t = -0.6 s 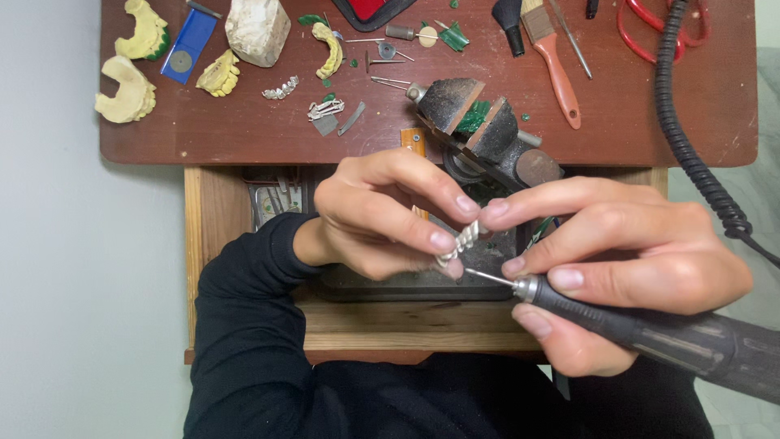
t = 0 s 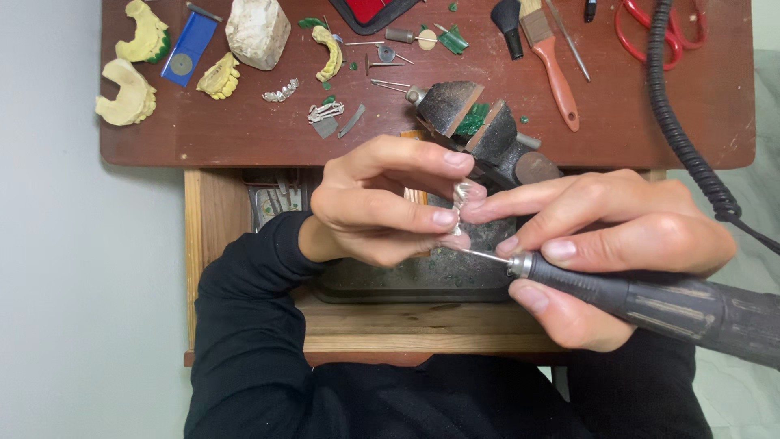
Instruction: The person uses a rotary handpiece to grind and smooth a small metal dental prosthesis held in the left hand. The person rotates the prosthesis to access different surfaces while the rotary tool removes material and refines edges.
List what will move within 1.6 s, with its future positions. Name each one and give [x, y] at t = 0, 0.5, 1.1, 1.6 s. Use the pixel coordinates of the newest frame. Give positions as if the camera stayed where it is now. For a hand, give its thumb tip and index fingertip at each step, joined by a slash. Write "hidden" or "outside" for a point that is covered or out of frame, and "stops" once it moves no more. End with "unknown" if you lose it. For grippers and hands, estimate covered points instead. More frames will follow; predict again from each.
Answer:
small silver dental prosthesis: [458, 210] [463, 240] stops
black rotary handpiece: [646, 302] [639, 296] [630, 278] [628, 279]
left hand: [467, 236]/[447, 219] [471, 255]/[459, 232] [456, 241]/[452, 243] [447, 241]/[456, 245]

